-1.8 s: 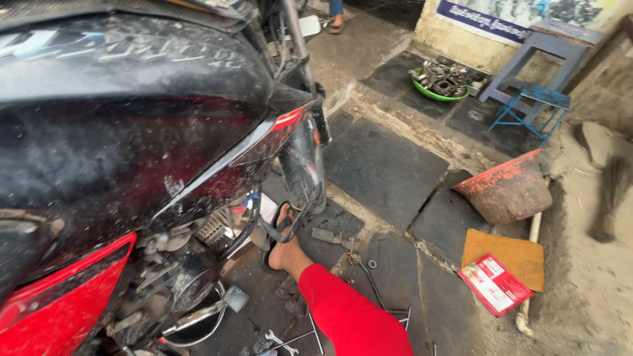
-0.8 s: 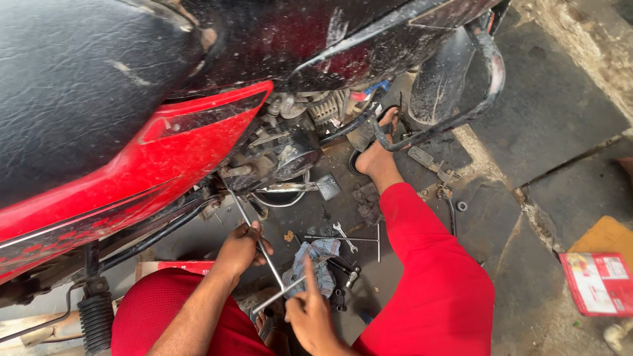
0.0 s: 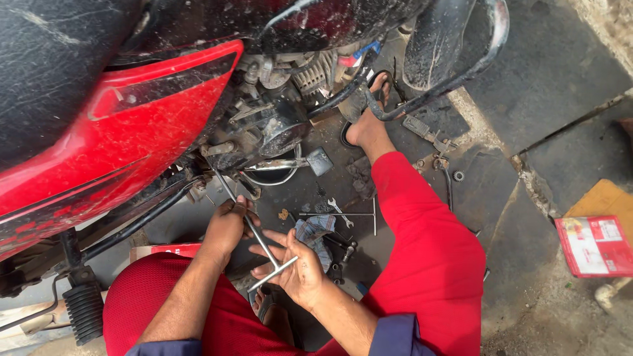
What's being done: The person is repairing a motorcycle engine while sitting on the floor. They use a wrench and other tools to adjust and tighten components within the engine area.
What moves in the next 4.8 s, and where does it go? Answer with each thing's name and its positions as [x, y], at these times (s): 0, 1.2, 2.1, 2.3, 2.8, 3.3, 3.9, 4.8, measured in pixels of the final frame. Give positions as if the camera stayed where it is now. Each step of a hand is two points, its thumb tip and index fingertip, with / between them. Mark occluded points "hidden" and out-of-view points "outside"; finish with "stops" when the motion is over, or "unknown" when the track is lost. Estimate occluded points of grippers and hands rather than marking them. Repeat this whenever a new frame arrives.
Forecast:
long chrome T-handle socket wrench: [250, 224] [258, 227] [263, 236] [245, 207] [249, 205] [244, 202] [257, 221] [265, 216]
left hand: [242, 196]/[253, 207] [257, 212]/[266, 214] [260, 215]/[265, 219] [260, 199]/[262, 207] [256, 195]/[259, 203] [248, 191]/[255, 198] [247, 188]/[255, 195] [251, 172]/[254, 178]
right hand: [297, 230]/[267, 235] [278, 247]/[269, 240] [341, 163]/[359, 112] [365, 112]/[388, 72] [360, 118]/[396, 74] [359, 119]/[399, 76] [342, 130]/[374, 99] [283, 201]/[305, 182]

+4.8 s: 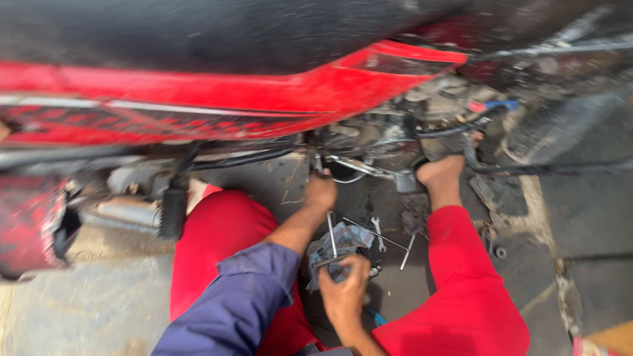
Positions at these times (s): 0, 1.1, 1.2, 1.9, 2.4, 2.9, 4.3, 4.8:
long chrome T-handle socket wrench: [327, 211] [331, 204] [330, 205] [329, 208] [325, 204] [323, 195] [347, 211] [349, 214]
left hand: [327, 166]/[323, 171] [337, 194]/[338, 199] [336, 192]/[335, 196] [333, 185]/[333, 191] [330, 185]/[331, 192] [324, 176]/[322, 172] [356, 217]/[353, 234] [357, 210]/[357, 227]
right hand: [363, 206]/[387, 199] [341, 280]/[353, 248] [342, 279]/[368, 246] [330, 284]/[328, 263] [338, 250]/[332, 240] [333, 237]/[323, 235] [365, 232]/[351, 237] [338, 300]/[371, 266]

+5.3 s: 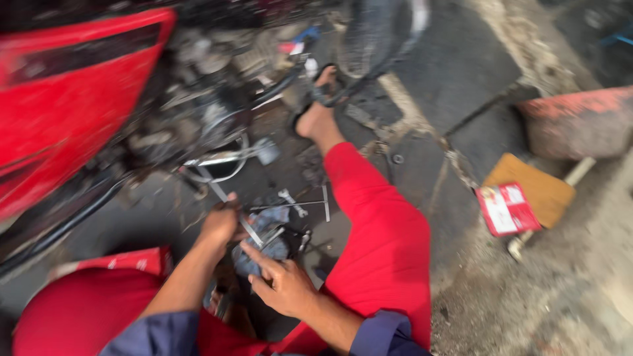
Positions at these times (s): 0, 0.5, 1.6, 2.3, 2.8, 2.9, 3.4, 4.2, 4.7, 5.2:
right hand: [254, 276]/[247, 237] [276, 216]/[294, 177] [311, 116]/[336, 66] [313, 116]/[334, 72] [316, 115]/[331, 68] [313, 115]/[329, 72] [303, 121]/[314, 92] [261, 237]/[270, 233] [257, 261]/[252, 233] [260, 258]/[265, 227]

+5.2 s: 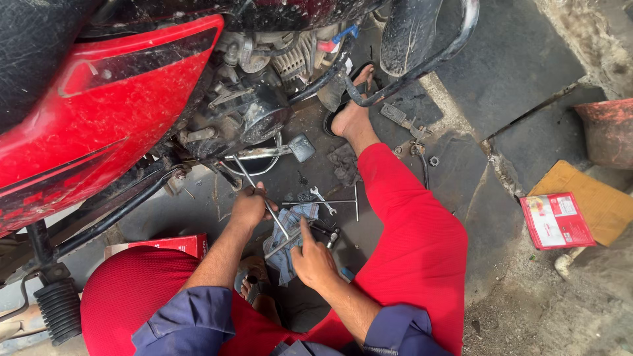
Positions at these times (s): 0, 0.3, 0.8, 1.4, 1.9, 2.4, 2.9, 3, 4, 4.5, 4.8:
long chrome T-handle socket wrench: [262, 198] [257, 201] [265, 198] [262, 198] [257, 199] [277, 192] [288, 184] stops
left hand: [261, 182]/[265, 191] [256, 179]/[263, 190] [278, 201]/[287, 217] [291, 231]/[282, 236] [264, 210]/[263, 214] [252, 151]/[260, 152] [289, 186]/[308, 196] [295, 187]/[310, 196] [294, 177]/[304, 188] [306, 188]/[314, 198] [301, 183]/[308, 195]
right hand: [292, 254]/[298, 224] [285, 256]/[286, 240] [293, 224]/[296, 242] [294, 194]/[293, 185] [297, 196]/[294, 196] [303, 225]/[300, 220] [319, 212]/[330, 205] [320, 213]/[334, 207] [312, 230]/[323, 213] [318, 221]/[338, 205] [322, 227]/[334, 215]

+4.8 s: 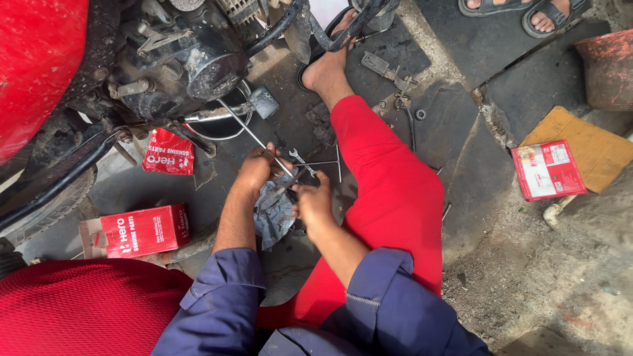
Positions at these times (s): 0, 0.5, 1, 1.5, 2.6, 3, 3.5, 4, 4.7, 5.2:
left hand: [272, 141]/[281, 154] [268, 140]/[277, 152] [261, 138]/[272, 150] [256, 136]/[268, 148] [252, 128]/[265, 142] [250, 127]/[263, 140] stops
right hand: [299, 187]/[313, 174] [305, 170]/[310, 170] [302, 173]/[292, 193] [296, 174]/[291, 182] [298, 174]/[286, 192] [294, 173]/[282, 191] [294, 179]/[296, 179] [296, 177]/[304, 183] [291, 188]/[315, 164] [293, 179]/[297, 179]

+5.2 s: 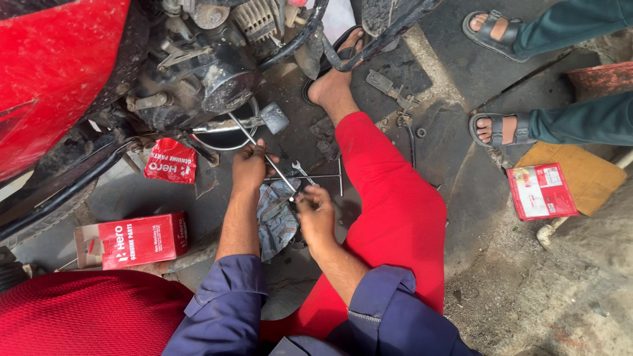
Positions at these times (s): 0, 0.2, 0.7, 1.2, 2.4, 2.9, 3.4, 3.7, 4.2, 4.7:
long chrome T-handle socket wrench: [264, 154] [255, 159] [255, 152] [255, 164] [279, 135] [266, 136] [286, 132] [271, 132] [273, 136] [288, 141]
left hand: [260, 141]/[269, 150] [256, 139]/[265, 147] [261, 151]/[279, 157] [261, 159]/[272, 165] [285, 144]/[290, 146] [273, 138]/[281, 144] [219, 128]/[222, 114] [232, 110]/[242, 97] [272, 146]/[278, 144] [309, 145]/[316, 157]
right hand: [298, 193]/[300, 192] [278, 197]/[274, 194] [274, 165]/[266, 169] [276, 191]/[270, 190] [303, 164]/[297, 153] [282, 158]/[273, 151] [305, 164]/[301, 151] [305, 155]/[297, 150] [302, 153]/[290, 151] [319, 148]/[308, 154]

